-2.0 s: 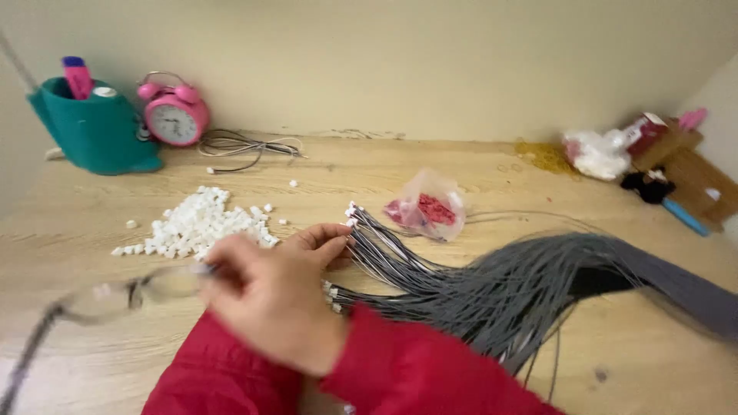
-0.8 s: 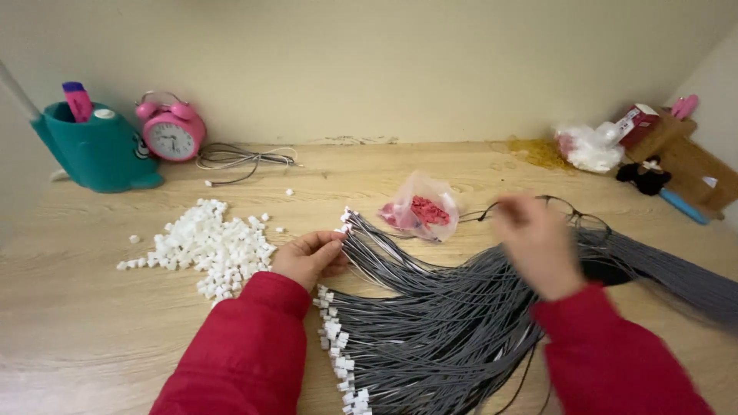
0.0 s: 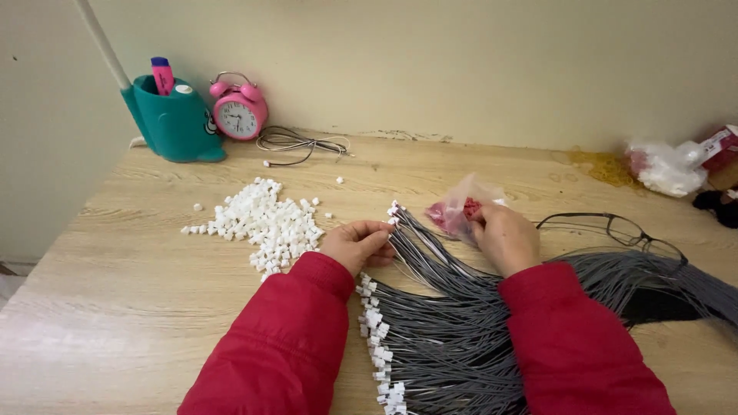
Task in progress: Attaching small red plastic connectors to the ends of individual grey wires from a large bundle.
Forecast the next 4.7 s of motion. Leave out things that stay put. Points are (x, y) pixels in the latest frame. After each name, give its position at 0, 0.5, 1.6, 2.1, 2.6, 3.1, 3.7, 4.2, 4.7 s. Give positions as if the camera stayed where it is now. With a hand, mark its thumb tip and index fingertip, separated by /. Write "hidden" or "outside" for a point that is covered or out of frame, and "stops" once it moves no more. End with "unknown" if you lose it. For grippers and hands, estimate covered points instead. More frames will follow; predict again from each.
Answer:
small bunch of grey wires with white plugs: (428, 256) (429, 255) (418, 239) (416, 240) (415, 240) (415, 241) (417, 241) (412, 242) (421, 244)
right hand: (472, 226)/(474, 222) (471, 201)/(468, 198) (396, 243)/(393, 233) (393, 246)/(395, 236) (391, 245)/(395, 238) (395, 243)/(399, 241) (392, 240)/(392, 235) (396, 238)/(396, 225) (385, 283)/(387, 283)

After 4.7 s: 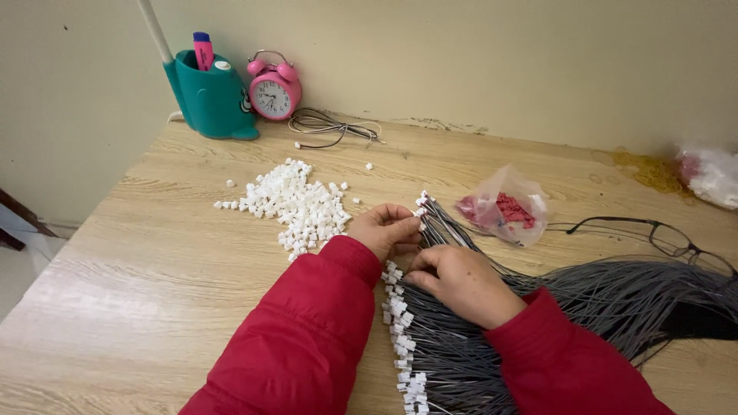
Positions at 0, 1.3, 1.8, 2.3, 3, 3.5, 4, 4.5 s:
small bunch of grey wires with white plugs: (450, 236) (446, 249) (459, 249) (458, 250) (447, 248) stops
left hand: (419, 222)/(410, 218) (425, 229)/(422, 228) (420, 229)/(424, 226) (416, 227)/(420, 224) (421, 230)/(423, 225) (431, 237)/(428, 231) stops
right hand: (413, 273)/(414, 273) (442, 232)/(435, 232) (506, 230)/(505, 227) (501, 228)/(499, 225) (456, 215)/(451, 216) (434, 225)/(433, 230) (435, 229)/(431, 227) (436, 237)/(434, 216)

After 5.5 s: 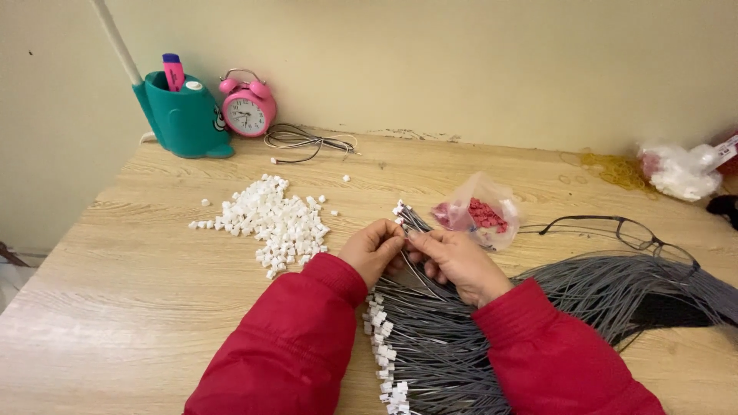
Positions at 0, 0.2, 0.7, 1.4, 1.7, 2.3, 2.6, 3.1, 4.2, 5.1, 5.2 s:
small bunch of grey wires with white plugs: (424, 259) (426, 260) (424, 259) (425, 256) (426, 246) (424, 245) (424, 246) (426, 242) stops
left hand: (401, 241)/(405, 242) (401, 240)/(404, 241) (405, 241)/(405, 237) (403, 241)/(402, 237) (400, 238)/(397, 228) (399, 235)/(396, 226) (399, 236)/(396, 226) (397, 234)/(392, 223) (400, 234)/(394, 222) (401, 235)/(392, 228) (404, 235)/(393, 230)
right hand: (409, 229)/(410, 248) (406, 239)/(410, 251) (416, 233)/(412, 235) (408, 237)/(406, 236) (406, 248)/(405, 237) (407, 247)/(405, 223) (403, 245)/(405, 223) (403, 244)/(406, 240) (403, 248)/(403, 240) (391, 277)/(391, 269) (392, 285)/(392, 276)

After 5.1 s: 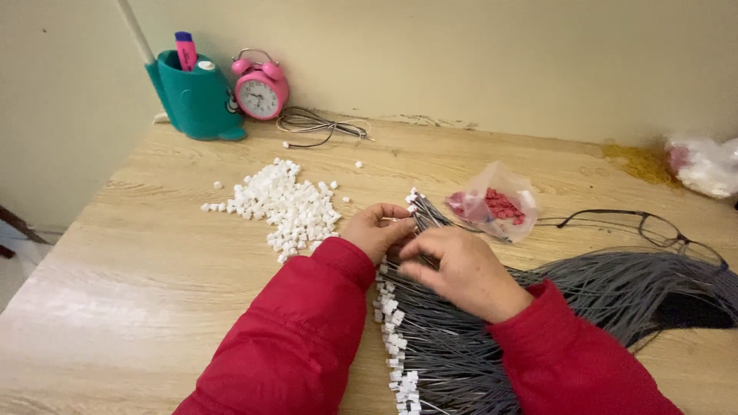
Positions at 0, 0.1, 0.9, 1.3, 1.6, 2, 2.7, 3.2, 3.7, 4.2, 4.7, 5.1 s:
small bunch of grey wires with white plugs: (438, 225) (437, 227) (440, 231) (446, 242) (448, 243) (449, 243) (447, 243) (449, 242) (450, 243) (451, 242) (440, 238) (442, 237)
small red connector: hidden hidden hidden hidden hidden hidden hidden hidden hidden (503, 201) (423, 229) (421, 232)
right hand: (404, 267)/(404, 259) (404, 274)/(405, 265) (428, 239)/(424, 241) (501, 197)/(498, 194) (501, 219)/(500, 218) (495, 226)/(493, 225) (499, 226)/(503, 228) (502, 224)/(495, 224) (504, 230)/(503, 227) (508, 204)/(512, 207) (428, 236)/(427, 226) (423, 244)/(423, 223)

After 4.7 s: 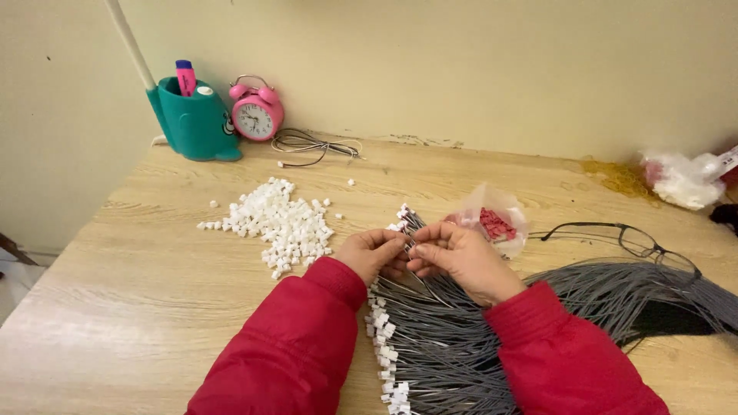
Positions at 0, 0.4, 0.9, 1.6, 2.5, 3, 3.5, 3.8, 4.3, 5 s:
left hand: (404, 242)/(407, 239) (403, 242)/(405, 241) (402, 242)/(403, 241) (404, 244)/(404, 241) (401, 240)/(397, 230) (403, 240)/(399, 230) (404, 242)/(398, 229) (405, 246)/(400, 228) (403, 243)/(397, 225) (404, 241)/(402, 235)
right hand: (416, 250)/(416, 240) (412, 258)/(412, 238) (414, 256)/(409, 241) (412, 258)/(409, 242) (406, 256)/(408, 246) stops

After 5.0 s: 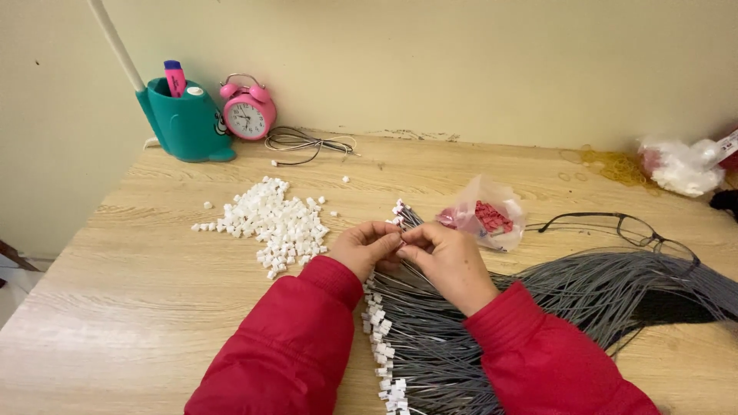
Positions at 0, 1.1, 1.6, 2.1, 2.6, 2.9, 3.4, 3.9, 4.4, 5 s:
left hand: (400, 237)/(398, 231) (400, 236)/(392, 221) (395, 235)/(391, 222) (396, 235)/(391, 221) (393, 234)/(388, 220) (393, 233)/(386, 223) (390, 229)/(393, 226) stops
right hand: (401, 252)/(401, 241) (402, 248)/(405, 242) (398, 247)/(398, 239) (398, 247)/(397, 239) (399, 246)/(399, 232) (385, 268)/(385, 262) (402, 262)/(404, 259) (469, 215)/(466, 210) (478, 234)/(476, 233) (475, 232)/(472, 230)

